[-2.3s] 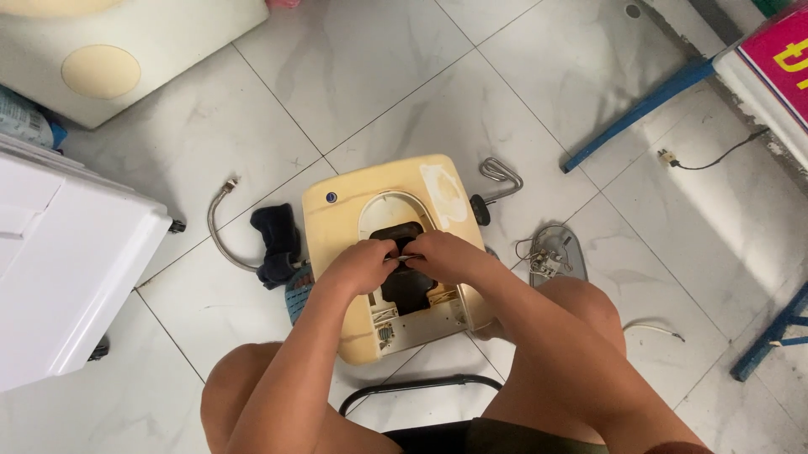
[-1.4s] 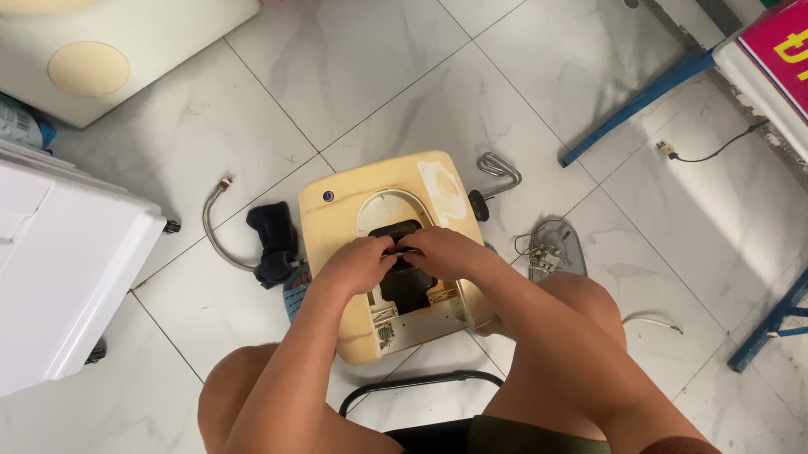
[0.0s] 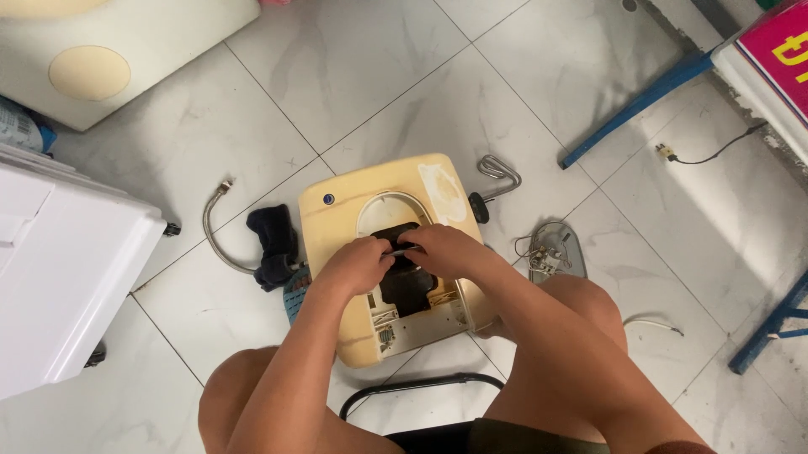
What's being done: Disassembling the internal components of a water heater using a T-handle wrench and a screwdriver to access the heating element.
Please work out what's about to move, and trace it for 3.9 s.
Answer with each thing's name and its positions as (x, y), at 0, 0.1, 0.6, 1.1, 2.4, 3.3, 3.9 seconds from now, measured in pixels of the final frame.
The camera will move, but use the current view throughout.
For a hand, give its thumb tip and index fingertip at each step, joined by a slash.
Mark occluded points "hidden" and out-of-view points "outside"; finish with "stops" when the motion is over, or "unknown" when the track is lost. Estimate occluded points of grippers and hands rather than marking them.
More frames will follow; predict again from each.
left hand: (391, 258)/(389, 251) (391, 261)/(388, 253) (392, 261)/(388, 253) (391, 266)/(385, 263) (392, 263)/(385, 266) (389, 264)/(382, 268) (389, 261)/(383, 260)
right hand: (407, 253)/(402, 243) (407, 255)/(404, 247) (419, 254)/(411, 248) (421, 258)/(415, 253) (419, 257)/(416, 252) (431, 257)/(431, 263) (422, 254)/(421, 248)

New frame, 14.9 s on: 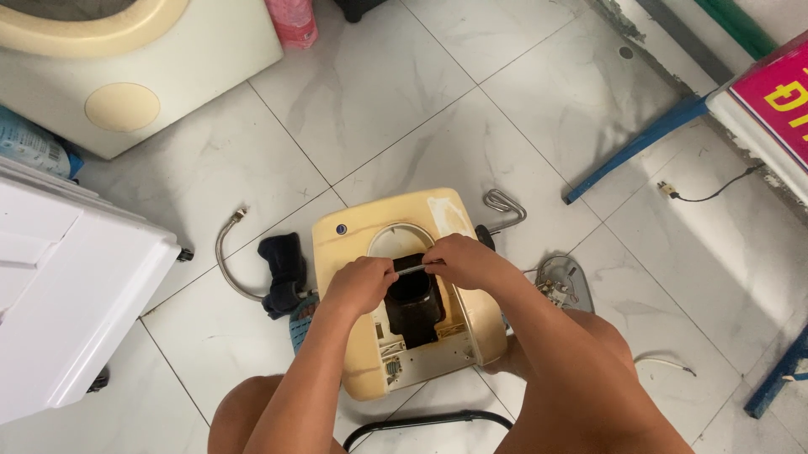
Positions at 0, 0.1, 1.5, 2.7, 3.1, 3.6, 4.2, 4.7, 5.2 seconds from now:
metal T-handle wrench: (410, 269) (410, 269) (416, 285) (412, 296) (411, 297) (412, 295) stops
left hand: (390, 273)/(386, 290) (390, 274)/(386, 290) (399, 294)/(392, 305) (391, 305)/(390, 319) (389, 306)/(392, 312) (389, 301)/(393, 308) (390, 299)/(392, 306) stops
right hand: (425, 266)/(435, 277) (426, 264)/(436, 277) (434, 283)/(437, 290) (432, 291)/(442, 302) (430, 291)/(433, 303) (431, 289)/(428, 295) stops

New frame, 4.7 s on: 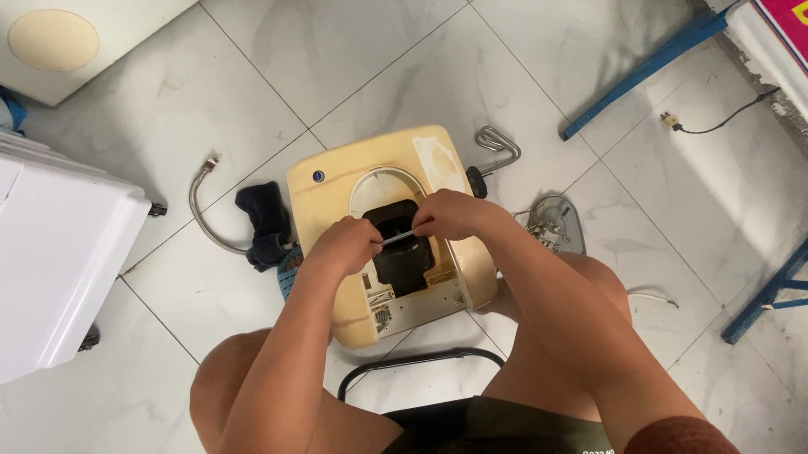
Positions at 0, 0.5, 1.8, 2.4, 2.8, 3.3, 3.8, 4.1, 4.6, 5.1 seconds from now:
metal T-handle wrench: (398, 237) (398, 238) (398, 236) (398, 235) (399, 233) (399, 237) (398, 231) (398, 234) (402, 225) (398, 220)
left hand: (375, 248)/(380, 256) (374, 246)/(381, 250) (377, 248)/(380, 254) (375, 243)/(379, 248) (377, 246)/(381, 245) (379, 246)/(383, 246) (377, 243)/(380, 245) (380, 247)/(381, 250) (381, 238)/(383, 243) (377, 231)/(378, 239)

